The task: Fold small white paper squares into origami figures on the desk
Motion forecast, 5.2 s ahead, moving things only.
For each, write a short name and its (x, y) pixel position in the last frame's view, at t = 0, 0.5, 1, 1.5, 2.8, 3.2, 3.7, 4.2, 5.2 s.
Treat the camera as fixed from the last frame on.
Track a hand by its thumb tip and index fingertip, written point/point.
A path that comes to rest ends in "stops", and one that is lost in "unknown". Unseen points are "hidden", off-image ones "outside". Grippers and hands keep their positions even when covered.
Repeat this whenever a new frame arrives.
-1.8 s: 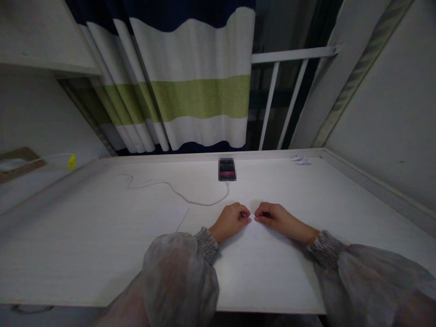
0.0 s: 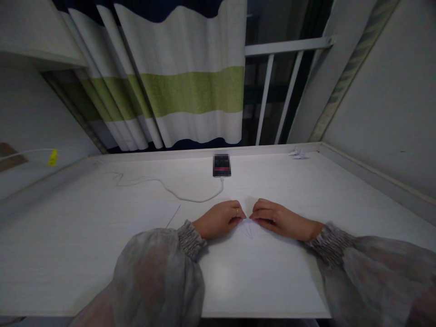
left hand: (242, 220)/(248, 223) (241, 224)/(248, 224) (241, 226)/(245, 227) (240, 228)/(245, 226) (244, 229)/(246, 221) stops
right hand: (256, 221)/(249, 225) (259, 222)/(249, 227) (260, 223)/(252, 227) (258, 218)/(253, 228) (259, 220)/(252, 226) (259, 220)/(252, 223) (266, 217)/(258, 223) (260, 222)/(251, 226) (259, 225)/(248, 222)

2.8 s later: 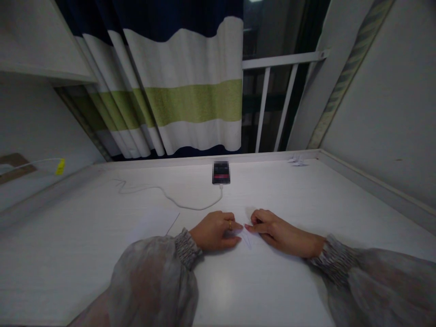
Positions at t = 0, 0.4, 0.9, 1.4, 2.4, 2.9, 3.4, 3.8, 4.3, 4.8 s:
folded white origami paper: (246, 236) (248, 235) (248, 235) (246, 236) (246, 236) (246, 237) (247, 236) (249, 232) (247, 225) (240, 214)
left hand: (240, 240)/(242, 232) (242, 241)/(240, 233) (241, 239)/(240, 233) (241, 240)/(241, 232) (241, 239)/(238, 234) (242, 240)/(238, 236) (244, 234)/(244, 233) (246, 231)/(242, 230) (247, 222)/(242, 224) (240, 209)/(237, 214)
right hand: (255, 231)/(248, 237) (255, 230)/(248, 233) (262, 228)/(254, 234) (256, 233)/(248, 236) (255, 236)/(245, 232) (255, 232)/(246, 229) (246, 231)/(244, 232) (247, 218)/(248, 225) (243, 208)/(245, 207) (246, 207)/(248, 206)

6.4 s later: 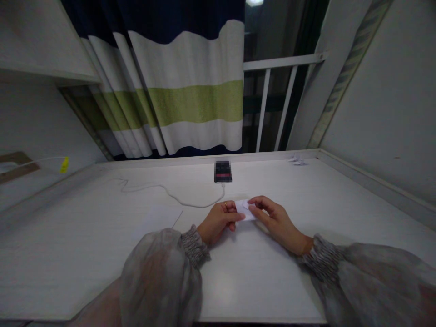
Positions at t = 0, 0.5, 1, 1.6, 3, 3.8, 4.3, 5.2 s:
left hand: (247, 217)/(246, 212) (250, 222)/(243, 214) (251, 226)/(246, 209) (246, 208)/(237, 207) (247, 213)/(237, 205) (250, 223)/(245, 206) (249, 216)/(239, 200) (244, 208)/(244, 199)
right hand: (251, 208)/(248, 205) (251, 207)/(248, 209) (247, 211)/(247, 204) (250, 207)/(252, 197) (249, 212)/(252, 210) (249, 219)/(245, 218) (251, 217)/(243, 219) (253, 215)/(246, 219)

